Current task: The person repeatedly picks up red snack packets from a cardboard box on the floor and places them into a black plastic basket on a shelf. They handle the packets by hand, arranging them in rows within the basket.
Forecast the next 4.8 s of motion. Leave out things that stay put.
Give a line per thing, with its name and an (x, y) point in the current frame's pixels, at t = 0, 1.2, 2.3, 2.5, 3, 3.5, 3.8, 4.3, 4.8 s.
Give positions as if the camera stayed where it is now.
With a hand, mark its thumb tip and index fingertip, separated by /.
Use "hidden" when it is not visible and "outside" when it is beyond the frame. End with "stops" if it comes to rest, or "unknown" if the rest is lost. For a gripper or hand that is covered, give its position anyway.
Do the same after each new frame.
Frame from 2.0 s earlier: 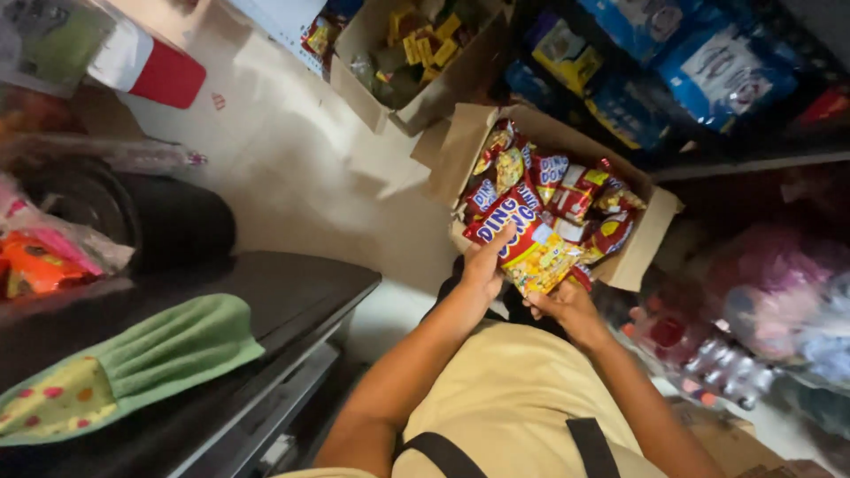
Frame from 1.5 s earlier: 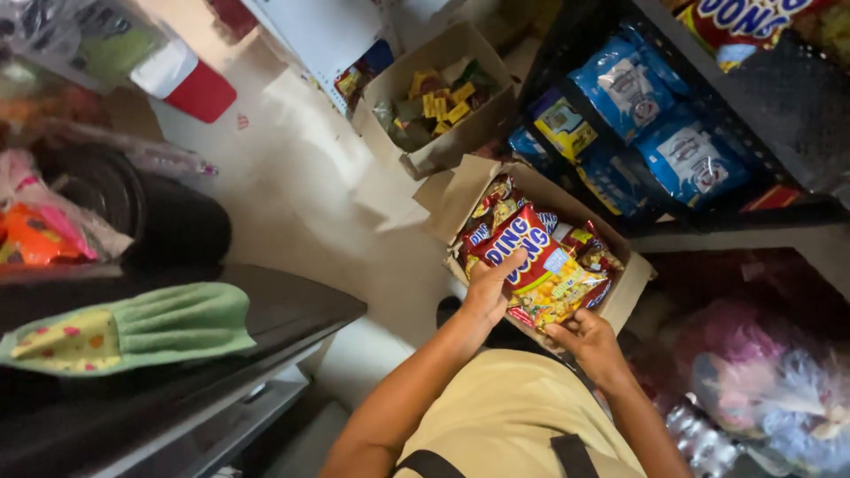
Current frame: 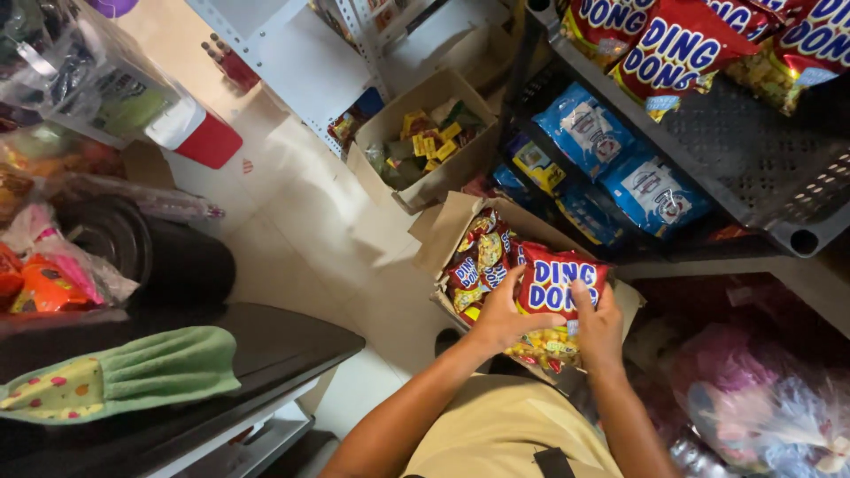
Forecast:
red Ding Dong snack packet: (555, 303) (814, 116) (755, 73) (749, 66) (742, 68) (748, 99) stops
left hand: (555, 312)/(535, 268) (848, 108)/(844, 74) (770, 119)/(756, 51) (774, 119)/(750, 53) (768, 117)/(748, 49) (786, 134)/(774, 77) (693, 201)/(722, 182) (494, 306)/(504, 293) (492, 326)/(500, 319)
right hand: (577, 284)/(573, 280) outside (781, 88)/(789, 102) (782, 89)/(797, 82) (752, 120)/(763, 115) (791, 141)/(812, 119) (719, 220)/(718, 202) (577, 329)/(569, 324) (568, 347)/(565, 326)

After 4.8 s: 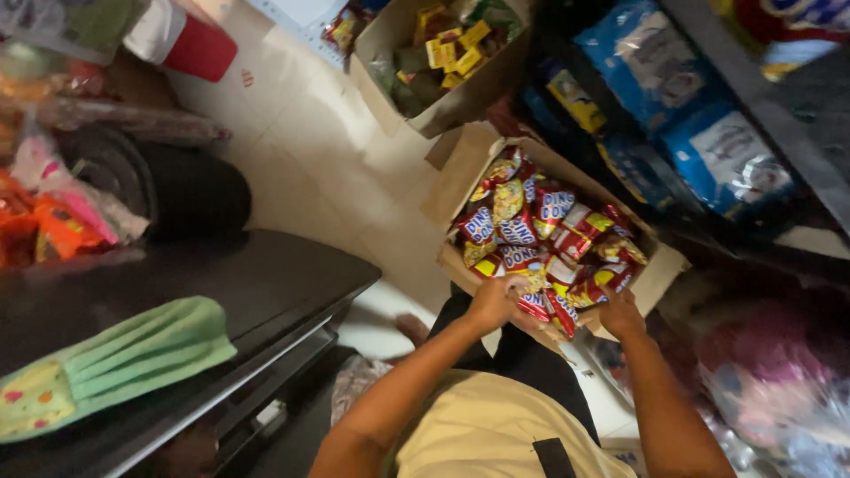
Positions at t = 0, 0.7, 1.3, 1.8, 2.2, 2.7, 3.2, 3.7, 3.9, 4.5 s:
red Ding Dong snack packet: (602, 283) (611, 274) (583, 278) (615, 279) (642, 294) (607, 282) (590, 273) (619, 266) (619, 265) (613, 287)
left hand: (516, 290)/(526, 282) (502, 304)/(507, 295) (505, 240)/(533, 258) (571, 268)/(575, 244) (593, 287)/(594, 249) (589, 250)/(589, 242) (582, 244)/(579, 230) (567, 247)/(568, 227) (551, 249)/(556, 237) (522, 249)/(489, 201)
right hand: (599, 304)/(600, 280) (598, 286)/(607, 285) (600, 331)/(587, 308) (647, 316)/(655, 299) (626, 298)/(642, 278) (575, 345)/(556, 324) (593, 295)/(592, 272) (614, 291)/(632, 269) (609, 289)/(619, 269) (617, 293)/(638, 262)

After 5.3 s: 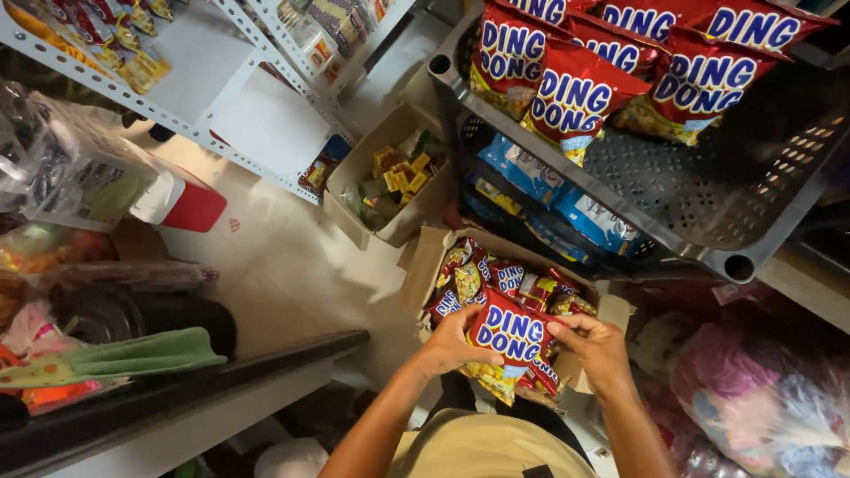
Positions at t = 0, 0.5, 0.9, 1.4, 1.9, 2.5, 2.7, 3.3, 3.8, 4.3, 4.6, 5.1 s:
red Ding Dong snack packet: (507, 343) (510, 324) (524, 329) (700, 160) (685, 103) (658, 95) (658, 94) (654, 98) (641, 124) stops
left hand: (499, 360)/(491, 308) (506, 339)/(498, 300) (512, 334)/(512, 319) (653, 169)/(650, 121) (652, 115)/(645, 90) (644, 112)/(616, 81) (651, 114)/(612, 82) (668, 140)/(620, 105) (675, 161)/(669, 131) (494, 262)/(497, 246) (464, 314)/(467, 305) (480, 352)/(483, 346)
right hand: (554, 325)/(551, 321) (533, 341)/(534, 327) (535, 343)/(532, 335) (687, 204)/(724, 208) (685, 122)/(699, 110) (658, 119)/(674, 104) (659, 120)/(675, 105) (649, 147)/(658, 137) (677, 146)/(698, 135) (561, 282)/(562, 273) (557, 320)/(555, 317) (556, 330)/(542, 309)

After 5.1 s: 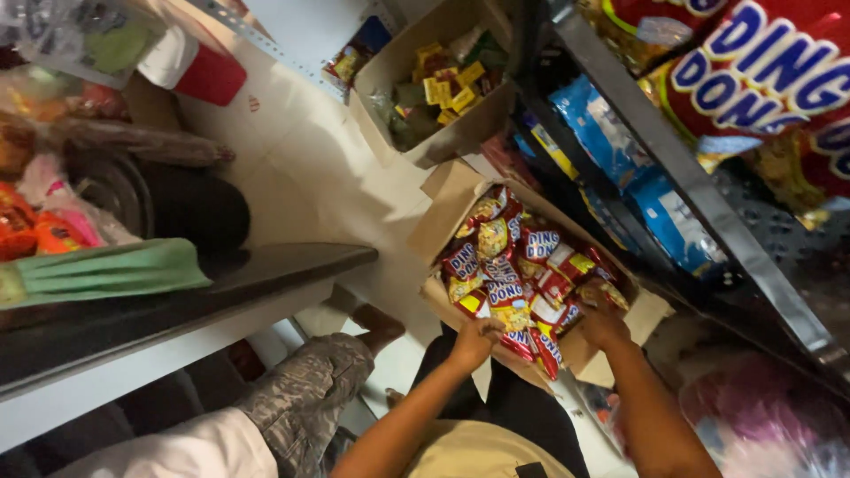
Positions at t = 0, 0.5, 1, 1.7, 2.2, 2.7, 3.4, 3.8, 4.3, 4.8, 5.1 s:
red Ding Dong snack packet: (600, 295) (601, 299) (581, 322) (572, 332) (581, 340) (581, 338) (545, 293) (521, 297) (622, 318) (728, 379) outside
left hand: (501, 333)/(505, 327) (481, 340)/(487, 330) (526, 369)/(523, 300) (567, 391)/(564, 326) (556, 393)/(560, 354) (543, 378)/(551, 352) (535, 313)/(539, 289) (504, 291)/(514, 269) (529, 320)/(528, 260) (691, 414)/(704, 339) (834, 424)/outside
right hand: (584, 330)/(576, 302) (580, 315)/(586, 291) (601, 343)/(596, 335) (605, 348)/(659, 306) (596, 336)/(613, 311) (628, 332)/(623, 316) (530, 373)/(530, 358) (606, 328)/(614, 306) (647, 364)/(674, 335) (726, 417)/(799, 371) (809, 398)/outside

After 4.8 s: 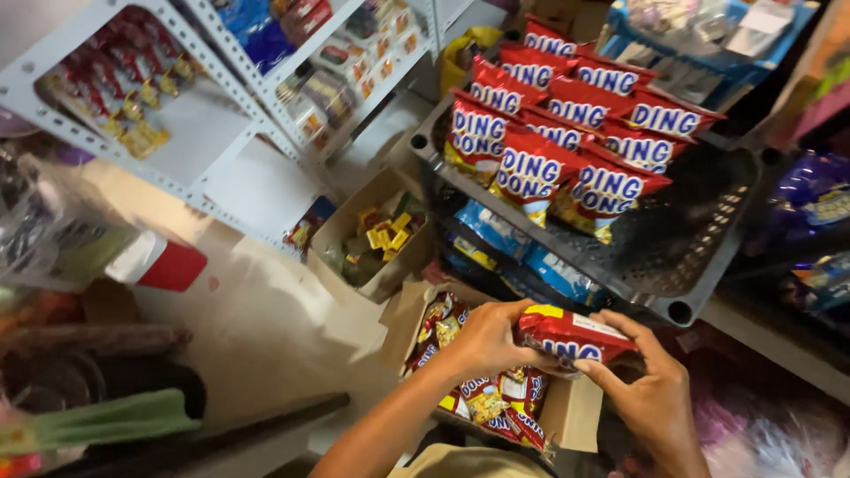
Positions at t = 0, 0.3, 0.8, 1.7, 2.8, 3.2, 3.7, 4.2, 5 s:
red Ding Dong snack packet: (574, 339) (635, 309) (686, 217) (598, 212) (603, 207) (604, 211) (595, 214) stops
left hand: (555, 366)/(549, 317) (611, 331)/(605, 270) (669, 221)/(670, 164) (584, 188)/(590, 168) (615, 233)/(671, 213) (609, 233)/(670, 217) (533, 261)/(556, 232) (441, 379)/(440, 350) (435, 425)/(435, 407)
right hand: (578, 362)/(601, 315) (628, 336)/(655, 306) (674, 239)/(707, 245) (590, 235)/(616, 228) (594, 244)/(591, 222) (600, 243)/(598, 236) (621, 271)/(631, 257) (526, 377)/(525, 370) (500, 371)/(500, 357)

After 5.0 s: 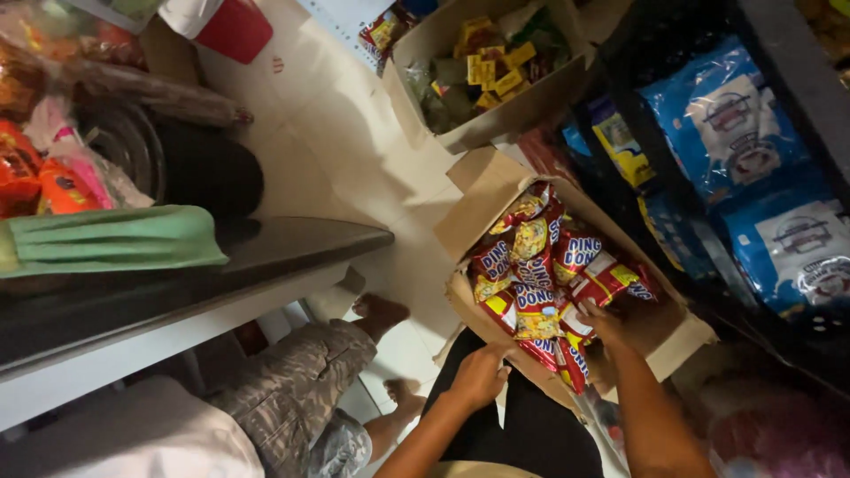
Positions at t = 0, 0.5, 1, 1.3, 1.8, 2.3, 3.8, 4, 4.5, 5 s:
red Ding Dong snack packet: (600, 283) (603, 297) (593, 348) (616, 345) (606, 306) (604, 360) (612, 388) (616, 391) (635, 397) (710, 392)
left hand: (506, 369)/(512, 349) (512, 362)/(520, 342) (567, 381)/(579, 306) (612, 371)/(615, 323) (568, 308)/(573, 291) (585, 420)/(587, 312) (601, 456)/(612, 371) outside/(614, 389) outside/(633, 389) outside/(758, 407)
right hand: (575, 313)/(580, 297) (597, 312)/(600, 301) (625, 358)/(619, 350) (695, 362)/(679, 351) (643, 367)/(642, 342) (637, 387)/(649, 354) (642, 379)/(657, 343) (656, 371)/(655, 353) (795, 370)/(798, 360) (685, 436)/(711, 399)

